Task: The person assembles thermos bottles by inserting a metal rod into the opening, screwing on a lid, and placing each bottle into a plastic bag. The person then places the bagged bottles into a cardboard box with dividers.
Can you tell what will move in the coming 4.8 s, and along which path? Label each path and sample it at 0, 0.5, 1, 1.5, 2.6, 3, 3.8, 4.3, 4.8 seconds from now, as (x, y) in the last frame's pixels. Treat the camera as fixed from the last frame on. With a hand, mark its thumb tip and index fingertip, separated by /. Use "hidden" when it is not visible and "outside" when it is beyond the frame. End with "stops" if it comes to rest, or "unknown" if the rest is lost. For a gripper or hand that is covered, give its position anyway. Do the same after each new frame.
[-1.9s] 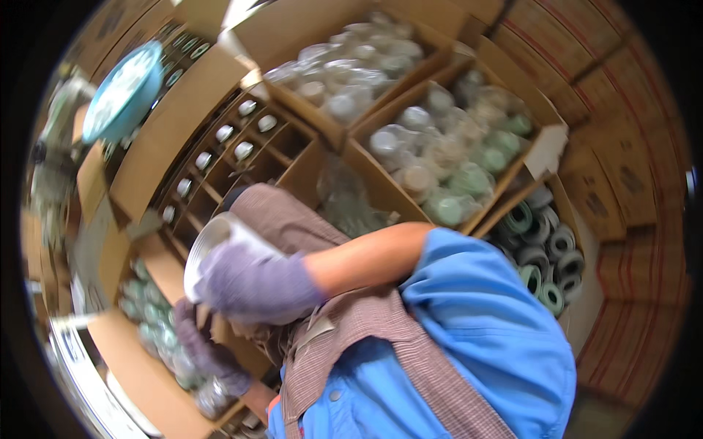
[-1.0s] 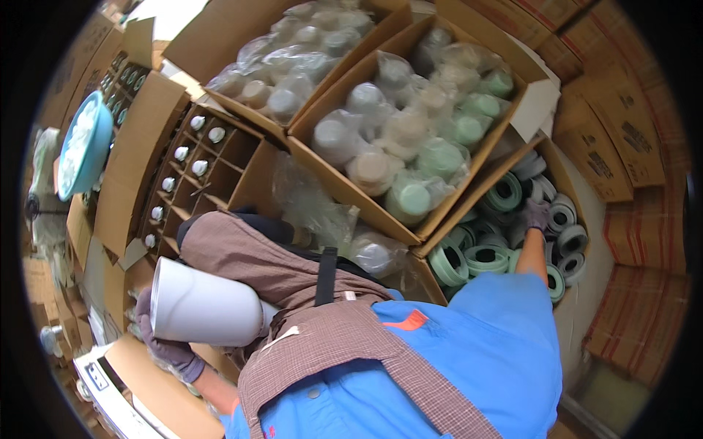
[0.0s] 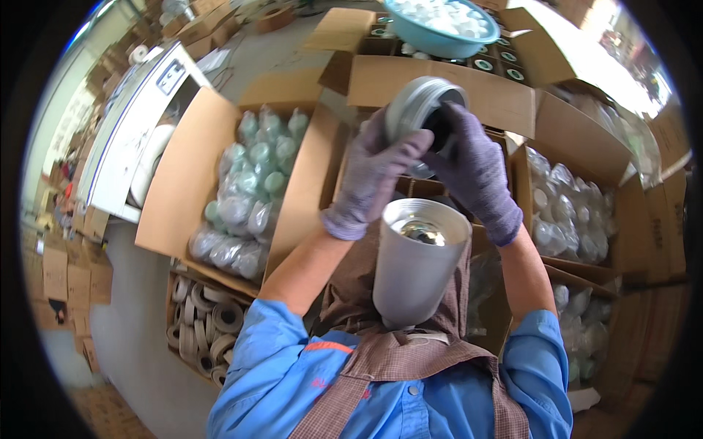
grey threaded base cap: (423, 119) (439, 203) (428, 211) (428, 222) (438, 207) (428, 205) (426, 208) (429, 214) (426, 238)
left hand: (416, 143)/(410, 107) (415, 231)/(433, 177) (405, 230)/(420, 196) (412, 241)/(420, 212) (410, 198)/(414, 172) (397, 177)/(402, 167) (406, 186)/(414, 171) (406, 183)/(419, 171) (409, 193)/(448, 203)
right hand: (430, 151)/(448, 105) (493, 189)/(474, 163) (468, 229)/(450, 196) (464, 252)/(448, 213) (483, 195)/(453, 176) (478, 198)/(456, 171) (473, 219)/(444, 190) (479, 202)/(441, 187) (460, 280)/(439, 245)

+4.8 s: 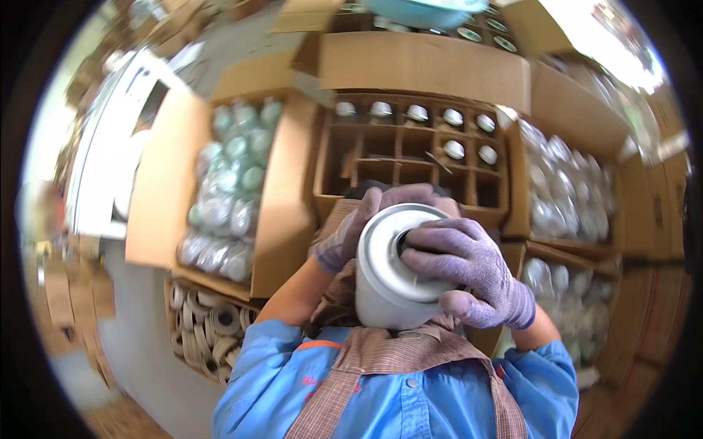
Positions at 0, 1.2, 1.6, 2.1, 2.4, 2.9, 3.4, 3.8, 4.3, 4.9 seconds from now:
grey thermos with handle: (398, 291) (382, 285) (390, 301) (412, 281) (399, 292) (398, 305) (436, 282) (429, 279) (418, 275) (400, 301)
grey threaded base cap: (409, 252) (397, 236) (437, 284) (455, 257) (442, 280) (440, 300) (477, 260) (470, 252) (458, 244) (471, 318)
pronged metal tool: (439, 162) (444, 149) (472, 261) (490, 249) (471, 272) (455, 271) (488, 246) (486, 236) (436, 163) (441, 167)
left hand: (388, 198)/(436, 199) (331, 268)/(343, 243) (352, 273)/(373, 250) (358, 291)/(375, 259) (351, 284)/(373, 257) (355, 284)/(384, 261) (388, 320)/(399, 283) (377, 306)/(386, 271) (370, 296)/(375, 265) (331, 293)/(321, 264)
right hand: (447, 302)/(424, 259) (455, 156)/(455, 147) (475, 282)/(460, 255) (484, 240)/(502, 252) (485, 281)/(476, 267) (471, 305)/(459, 296) (481, 241)/(497, 247) (477, 207)/(490, 236) (434, 164)/(437, 165) (492, 290)/(467, 278)

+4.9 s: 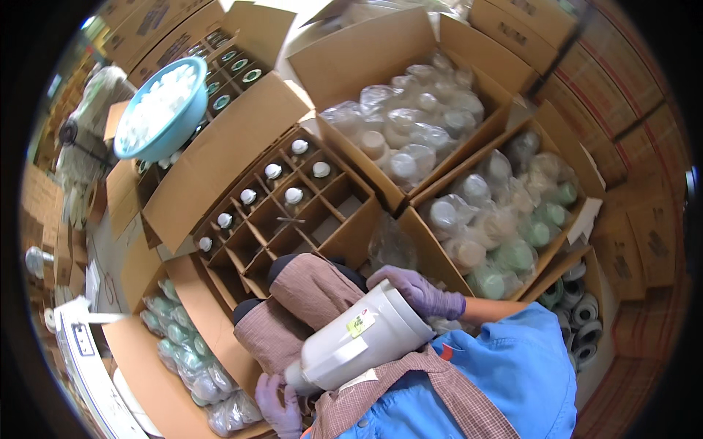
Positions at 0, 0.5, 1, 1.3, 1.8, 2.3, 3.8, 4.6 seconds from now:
grey thermos with handle: (357, 340) (297, 337) (308, 318) (307, 316) (305, 326) stops
clear plastic bag: (524, 148) (524, 148) (521, 151) (522, 154) (380, 139) (262, 179) (238, 183) (273, 274)
grey cup lid: hidden (229, 306) (275, 271) (274, 270) (266, 275) (258, 285) stops
left hand: (293, 386)/(276, 370) (190, 310)/(209, 283) (230, 273)/(249, 254) (228, 265)/(248, 249) (222, 265)/(238, 246) (249, 199)/(252, 188) (247, 226)/(246, 215) (278, 349)/(271, 339)
right hand: (393, 285)/(374, 288) (380, 303)/(369, 284) (520, 152)/(523, 157) (534, 144)/(531, 144) (335, 150)/(309, 167) (224, 154)/(210, 174) (262, 220)/(254, 200) (348, 305)/(340, 293)

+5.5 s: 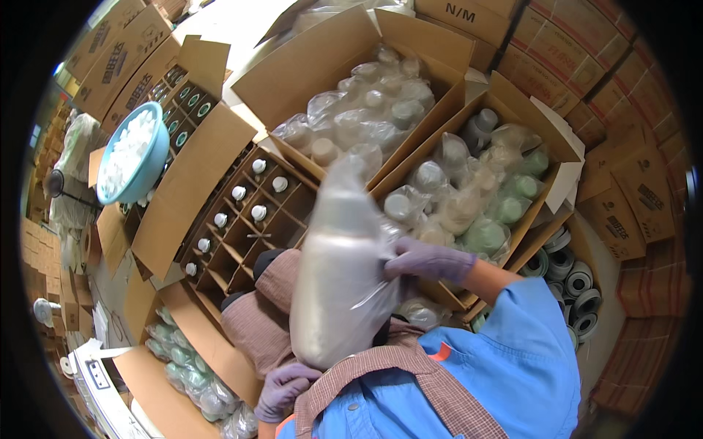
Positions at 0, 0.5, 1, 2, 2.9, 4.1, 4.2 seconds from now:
grey thermos with handle: (341, 280) (480, 129) (476, 136) (474, 158) hidden hidden hidden
clear plastic bag: (343, 263) (480, 129) (478, 139) (473, 160) hidden hidden hidden
grey thermos with handle: (480, 127) hidden hidden (487, 135) (247, 243) (240, 327) (240, 327)
silver glass liner: (259, 213) (259, 213) (259, 213) (259, 213) hidden (218, 241) (222, 245)
grey cup lid: (345, 211) (493, 116) (486, 121) (478, 155) hidden hidden hidden
grey cup lid: (485, 119) hidden hidden (488, 129) (300, 316) hidden hidden
left hand: (307, 379)/(316, 375) (382, 196)/(369, 171) (385, 204)/(377, 179) (394, 204)/(380, 181) (208, 210)/(221, 209) (172, 278)/(186, 244) (177, 285)/(188, 247)
right hand: (388, 271)/(382, 268) (482, 150)/(486, 160) (475, 155)/(476, 160) (481, 146)/(479, 150) (311, 254)/(299, 243) (180, 251)/(146, 207) (181, 253)/(155, 210)

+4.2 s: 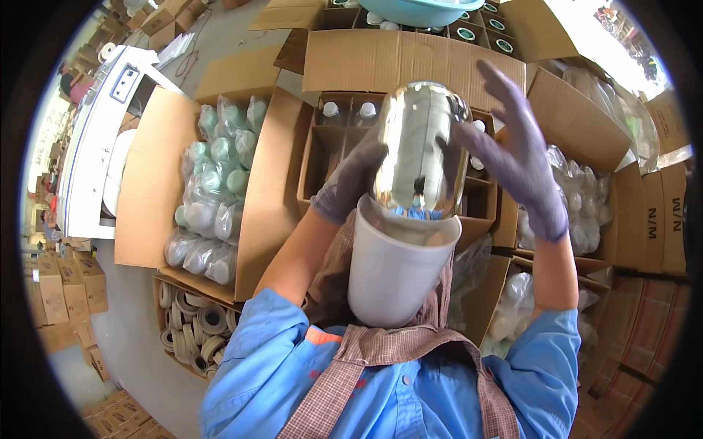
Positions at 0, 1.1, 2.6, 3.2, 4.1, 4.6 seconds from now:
grey thermos with handle: (400, 266) (432, 307) (430, 289) (466, 291) (373, 291) (407, 325)
left hand: (376, 142)/(413, 122) (352, 319)/(354, 290) (395, 288)/(370, 219) (382, 314)/(380, 267) (312, 202)/(336, 201) (323, 238)/(349, 232)
right hand: (453, 145)/(472, 75) (473, 321)/(481, 301) (497, 269)/(479, 252) (509, 328)/(514, 310) (531, 364)/(545, 368) (470, 426)/(478, 424)

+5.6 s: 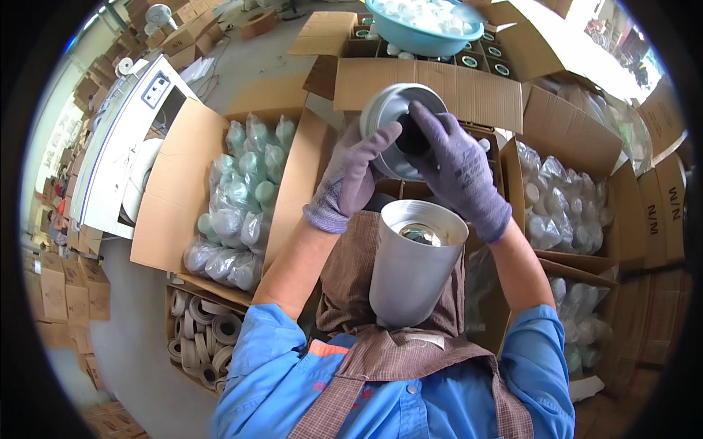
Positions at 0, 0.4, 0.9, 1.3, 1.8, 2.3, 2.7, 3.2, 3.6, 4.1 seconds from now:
grey thermos with handle: (415, 266) (415, 266) (415, 266) (420, 274) (424, 265) (420, 263) (421, 261) (404, 262) (415, 253) (438, 279)
grey threaded base cap: (403, 130) (444, 136) (426, 222) (423, 222) (423, 212) (419, 211) (419, 211) (395, 211) (405, 208) (471, 255)
left hand: (374, 144)/(382, 116) (443, 180)/(421, 114) (403, 242)/(418, 203) (398, 243)/(413, 213) (362, 174)/(389, 161) (358, 171)/(377, 153) (372, 190)/(388, 161) (377, 184)/(392, 170) (363, 173)/(401, 170) (395, 281)/(399, 261)
right hand: (417, 159)/(422, 109) (455, 127)/(430, 142) (471, 235)/(445, 198) (464, 248)/(442, 211) (464, 228)/(459, 185) (471, 219)/(452, 183) (473, 201)/(458, 175) (443, 274)/(427, 209) (434, 214)/(415, 201) (484, 274)/(470, 256)

